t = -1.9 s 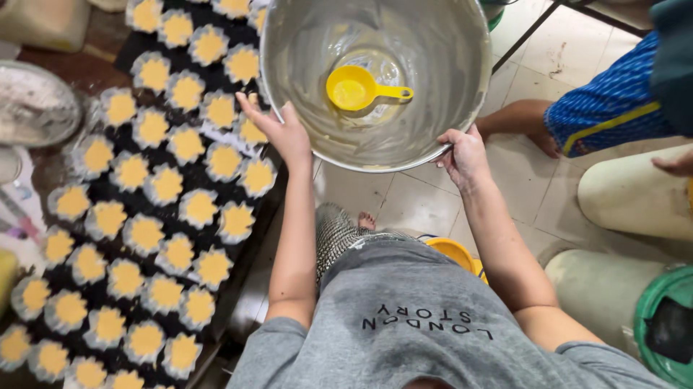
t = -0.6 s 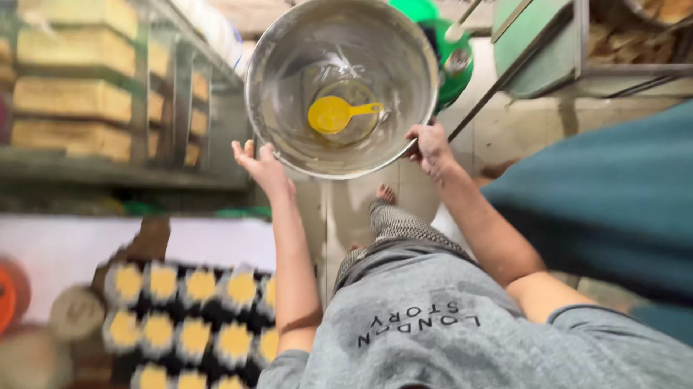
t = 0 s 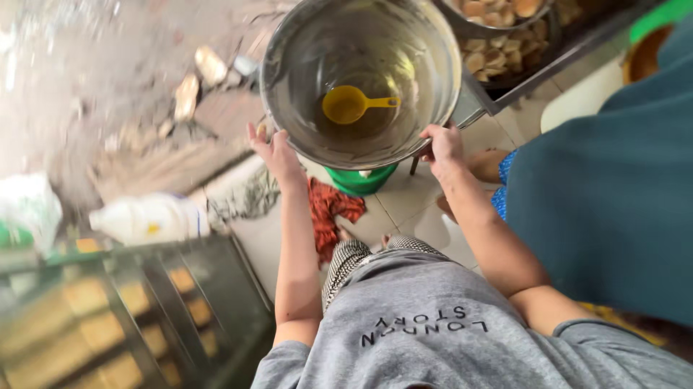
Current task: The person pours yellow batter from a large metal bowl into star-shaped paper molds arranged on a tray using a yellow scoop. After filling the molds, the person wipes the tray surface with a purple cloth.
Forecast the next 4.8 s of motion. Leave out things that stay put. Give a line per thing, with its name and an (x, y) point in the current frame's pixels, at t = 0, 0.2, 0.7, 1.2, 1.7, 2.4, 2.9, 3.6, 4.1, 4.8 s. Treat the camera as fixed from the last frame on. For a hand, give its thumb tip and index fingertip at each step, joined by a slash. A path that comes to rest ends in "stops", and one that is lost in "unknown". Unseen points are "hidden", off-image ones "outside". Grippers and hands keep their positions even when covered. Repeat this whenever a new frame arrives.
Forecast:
large metal bowl with yellow scoop: (361, 78) (411, 30) outside outside outside hidden hidden hidden hidden hidden
purple cloth: (356, 143) (356, 143) (356, 143) (356, 143) (338, 136) (360, 345) outside outside outside outside
left hand: (281, 134)/(250, 124) (321, 75)/(292, 53) (392, 36)/(369, 9) (321, 98)/(297, 88) (310, 204)/(286, 214) (360, 333)/(345, 338) outside outside outside outside
right hand: (426, 130)/(428, 122) (456, 108)/(460, 104) (500, 36)/(497, 40) (422, 51)/(426, 46) (346, 145)/(345, 141) (391, 363)/(381, 352) outside outside outside outside

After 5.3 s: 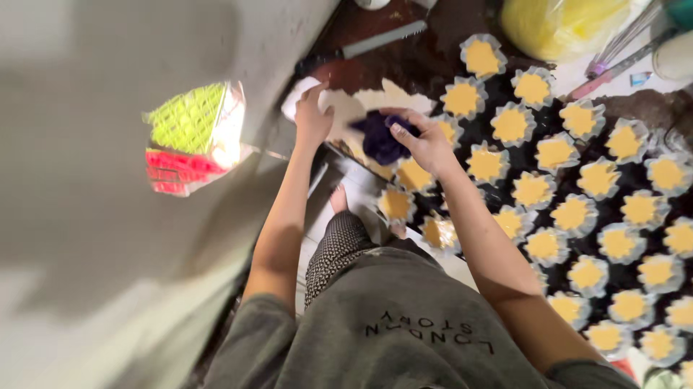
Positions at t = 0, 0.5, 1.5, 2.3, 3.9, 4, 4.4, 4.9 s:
purple cloth: (382, 136) (378, 113) (403, 39) (370, 76) hidden (456, 38) (348, 130) (424, 91)
long knife with black handle: (363, 46) (363, 46) (321, 21) (301, 28) (340, 36) (345, 32) (343, 33) (335, 56)
left hand: (331, 110)/(326, 86) (326, 91)/(323, 65) (290, 106)/(284, 92) (286, 93)/(277, 74) (307, 112)/(301, 102) (310, 106)/(304, 97) (314, 91)/(307, 78) (306, 98)/(299, 84)
right hand: (392, 126)/(389, 120) (356, 118)/(397, 104) (397, 47)/(403, 19) (345, 93)/(348, 71) (448, 24)/(451, 19) (442, 31)/(444, 25) (346, 149)/(337, 130) (407, 109)/(413, 83)

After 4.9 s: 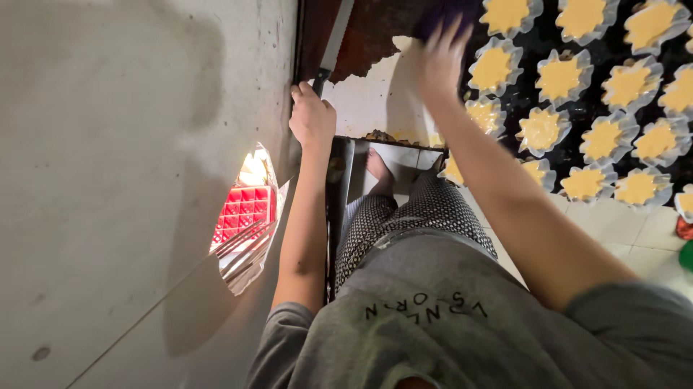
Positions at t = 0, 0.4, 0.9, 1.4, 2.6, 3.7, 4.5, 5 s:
purple cloth: (444, 19) (392, 126) (414, 69) (366, 95) (382, 71) stops
long knife with black handle: (336, 41) (336, 44) (333, 24) (339, 10) (350, 8) stops
left hand: (319, 100)/(304, 89) (320, 104)/(303, 86) (316, 103)/(302, 89) (323, 94)/(307, 82) (535, 146)/(543, 116) (509, 123)/(532, 90) (443, 111)/(452, 86) (517, 132)/(537, 111)
right hand: (433, 53)/(430, 19) (378, 161)/(373, 134) (418, 103)/(409, 67) (355, 118)/(345, 109) (598, 220)/(627, 201) (660, 235)/outside (649, 197)/(635, 191) outside/(684, 243)

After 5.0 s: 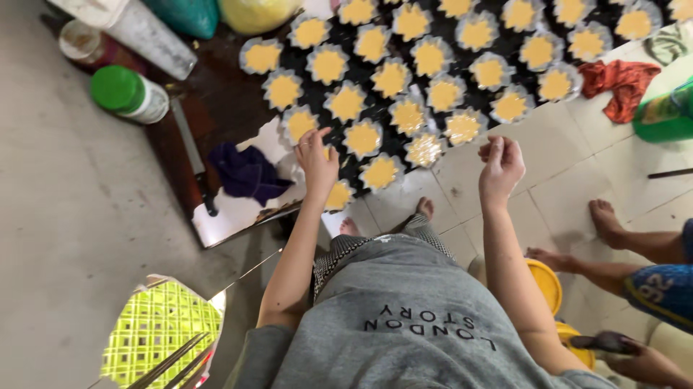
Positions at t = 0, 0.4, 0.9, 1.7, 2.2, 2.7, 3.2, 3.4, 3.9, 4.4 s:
purple cloth: (248, 173) (236, 166) (243, 166) (286, 178) (627, 154) outside outside outside outside outside
left hand: (334, 150)/(328, 131) (271, 166)/(250, 155) (270, 175)/(256, 159) (289, 169)/(279, 154) (655, 142)/(658, 114) outside outside outside outside outside
right hand: (499, 139)/(490, 140) (535, 123)/(525, 126) (427, 119)/(421, 124) (548, 148)/(539, 150) outside/(659, 125) outside outside outside outside outside

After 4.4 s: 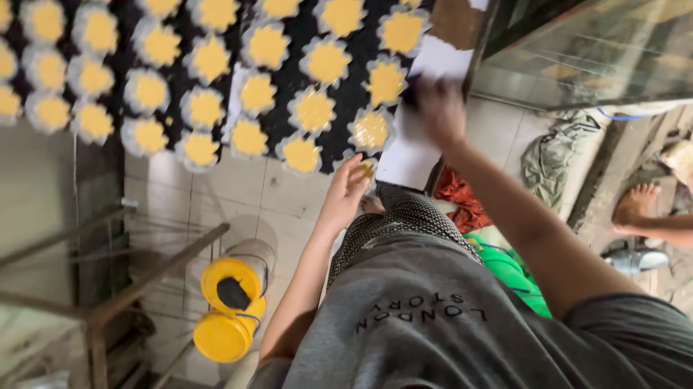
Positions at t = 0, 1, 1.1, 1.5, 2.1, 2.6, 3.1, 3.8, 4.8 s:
purple cloth: (422, 95) outside outside outside outside hidden hidden hidden hidden
beige rag: hidden outside outside outside (259, 209) (250, 278) (195, 219) (71, 113) outside
black tray of batter-filled molds: (38, 65) (38, 65) (38, 65) (38, 65) (38, 65) (38, 65) (38, 65) (38, 65) (42, 7)
left hand: (366, 182)/(360, 157) (388, 106)/(379, 80) (402, 63)/(392, 36) outside (247, 205)/(242, 192) (245, 297)/(219, 296) (159, 268)/(139, 258) (86, 157)/(82, 148) (42, 123)/(65, 108)
right hand: (427, 107)/(419, 86) outside outside outside (270, 214)/(259, 208) (220, 285)/(213, 290) (127, 205)/(141, 223) outside outside

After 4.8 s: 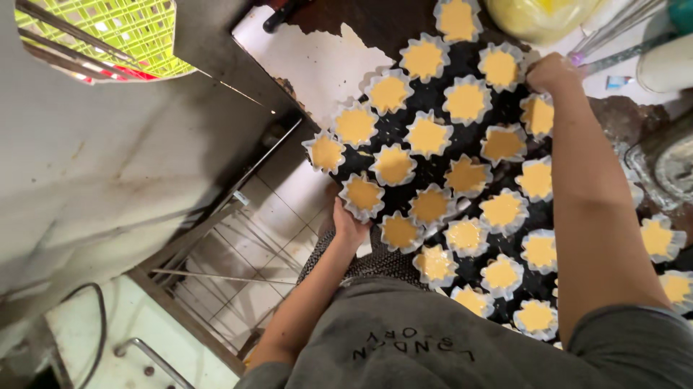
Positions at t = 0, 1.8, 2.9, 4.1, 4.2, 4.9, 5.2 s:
beige rag: (535, 69) (497, 198) (387, 242) (342, 199) (340, 198) (344, 240) (395, 266)
black tray of batter-filled molds: (431, 132) (343, 61) stops
black tray of batter-filled molds: (520, 254) (520, 254) (526, 239) (450, 191) (449, 189) (453, 183) (453, 183)
left hand: (337, 196)/(355, 188) (430, 204)/(431, 198) (407, 238)/(406, 231) (343, 185)/(350, 182) (342, 183)/(348, 179) (359, 242)/(367, 231) (433, 279)/(455, 274)
right hand: (531, 74)/(537, 70) (512, 195)/(497, 186) (516, 362)/(521, 360) (440, 289)/(446, 279) (439, 288)/(446, 278) (454, 291)/(461, 284) (505, 342)/(509, 335)

